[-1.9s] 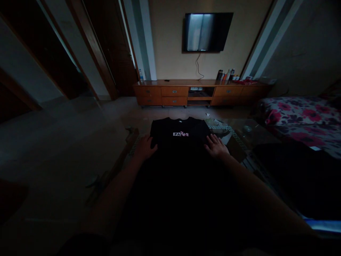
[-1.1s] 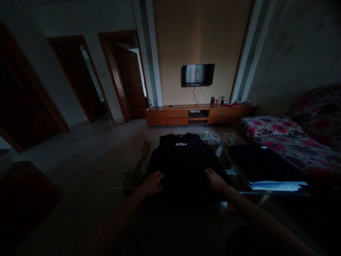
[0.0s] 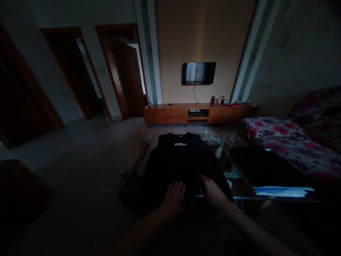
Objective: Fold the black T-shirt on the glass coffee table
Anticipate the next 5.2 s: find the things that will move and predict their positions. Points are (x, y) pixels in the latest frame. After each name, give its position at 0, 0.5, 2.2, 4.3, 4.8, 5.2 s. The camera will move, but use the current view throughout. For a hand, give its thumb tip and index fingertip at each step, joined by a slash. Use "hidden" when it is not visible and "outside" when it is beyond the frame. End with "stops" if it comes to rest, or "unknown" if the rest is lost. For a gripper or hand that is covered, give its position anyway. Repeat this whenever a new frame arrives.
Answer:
black T-shirt: (183, 165) (183, 161) (183, 158) (186, 186) (183, 183) (182, 183)
left hand: (186, 205)/(187, 187) (173, 187)/(175, 183) (146, 179)/(153, 172) (124, 176)/(130, 176) unknown
right hand: (205, 186)/(197, 183) (207, 189)/(199, 178) (224, 178)/(220, 177) (270, 189)/(264, 186) (228, 169)/(231, 169) (228, 177)/(224, 175)

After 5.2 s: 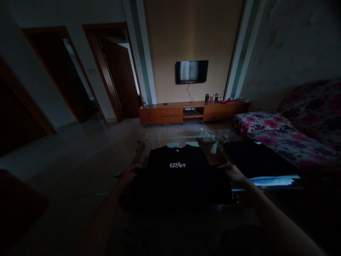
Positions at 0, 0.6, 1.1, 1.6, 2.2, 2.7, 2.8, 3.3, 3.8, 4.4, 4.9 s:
black T-shirt: (178, 181) (178, 174) (178, 170) stops
left hand: (138, 175)/(142, 167) (136, 164)/(136, 162) (141, 171)/(143, 159) (150, 168)/(151, 165) (158, 175)/(158, 167) (175, 183)/(174, 171) (177, 181)/(176, 169) (167, 178)/(165, 167) (152, 175)/(149, 168) (179, 176)/(180, 165) (153, 166)/(149, 159)
right hand: (221, 172)/(218, 170) (217, 168)/(212, 156) (217, 168)/(213, 152) (208, 167)/(207, 160) (197, 173)/(200, 164) (179, 177)/(182, 167) (176, 174)/(180, 165) (187, 174)/(190, 165) (207, 170)/(209, 164) (168, 167)/(170, 161) (204, 164)/(208, 157)

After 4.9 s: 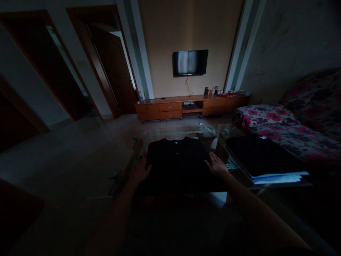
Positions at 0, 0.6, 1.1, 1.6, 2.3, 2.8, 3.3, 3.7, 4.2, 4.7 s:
black T-shirt: (178, 166) (178, 166) (178, 166) (178, 166) (178, 166) (179, 171) (181, 176) (179, 170) stops
left hand: (151, 165)/(146, 158) (165, 166)/(164, 158) (173, 178)/(171, 166) (148, 172)/(144, 163) (153, 171)/(154, 165) (150, 152)/(149, 150) (151, 146)/(152, 139) (150, 142)/(152, 141) (139, 167)/(143, 165) (150, 179)/(156, 165)
right hand: (206, 161)/(209, 154) (194, 162)/(198, 154) (190, 177)/(191, 166) (215, 169)/(219, 161) (202, 170)/(201, 163) (202, 148)/(203, 145) (198, 142)/(197, 137) (200, 138)/(198, 135) (215, 161)/(213, 159) (209, 170)/(204, 161)

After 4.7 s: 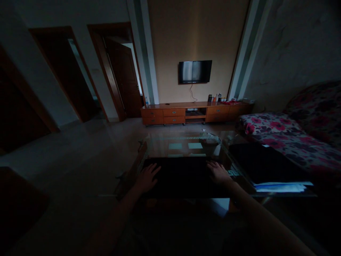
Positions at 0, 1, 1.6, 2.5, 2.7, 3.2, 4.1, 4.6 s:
left hand: (154, 180)/(160, 166) (172, 166)/(171, 157) (182, 167)/(181, 158) (164, 164)/(160, 156) (162, 165)/(156, 156) (180, 168)/(180, 158) (155, 162)/(152, 157) (176, 177)/(173, 167)
right hand: (212, 175)/(206, 166) (189, 164)/(190, 157) (178, 162)/(179, 157) (199, 162)/(203, 155) (203, 162)/(208, 155) (181, 165)/(181, 157) (211, 160)/(213, 154) (188, 175)/(192, 165)

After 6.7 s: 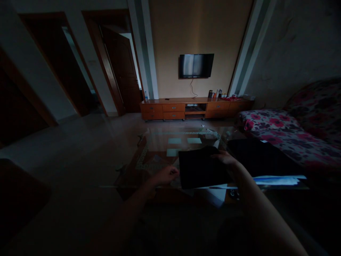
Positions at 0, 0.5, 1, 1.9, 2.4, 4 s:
black T-shirt: (202, 168) (204, 168) (198, 171) (183, 177) (185, 181) (186, 183)
left hand: (181, 173)/(180, 175) (180, 175)/(181, 177) (179, 173)/(181, 174) (181, 165)/(176, 155) (183, 171)/(179, 157) (182, 168)/(181, 160)
right hand: (210, 155)/(209, 154) (214, 161)/(215, 157) unknown

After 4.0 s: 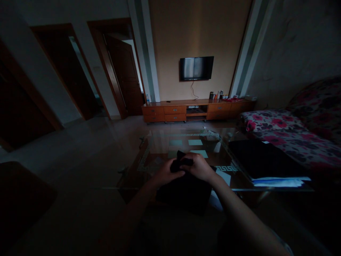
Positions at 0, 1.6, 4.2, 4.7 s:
black T-shirt: (186, 185) (187, 171) (186, 165) (187, 164)
left hand: (182, 169)/(181, 161) (167, 152)/(166, 150) unknown
right hand: (182, 167)/(180, 163) (201, 146)/(202, 144) (204, 181)/(202, 176) (181, 172)/(182, 162)

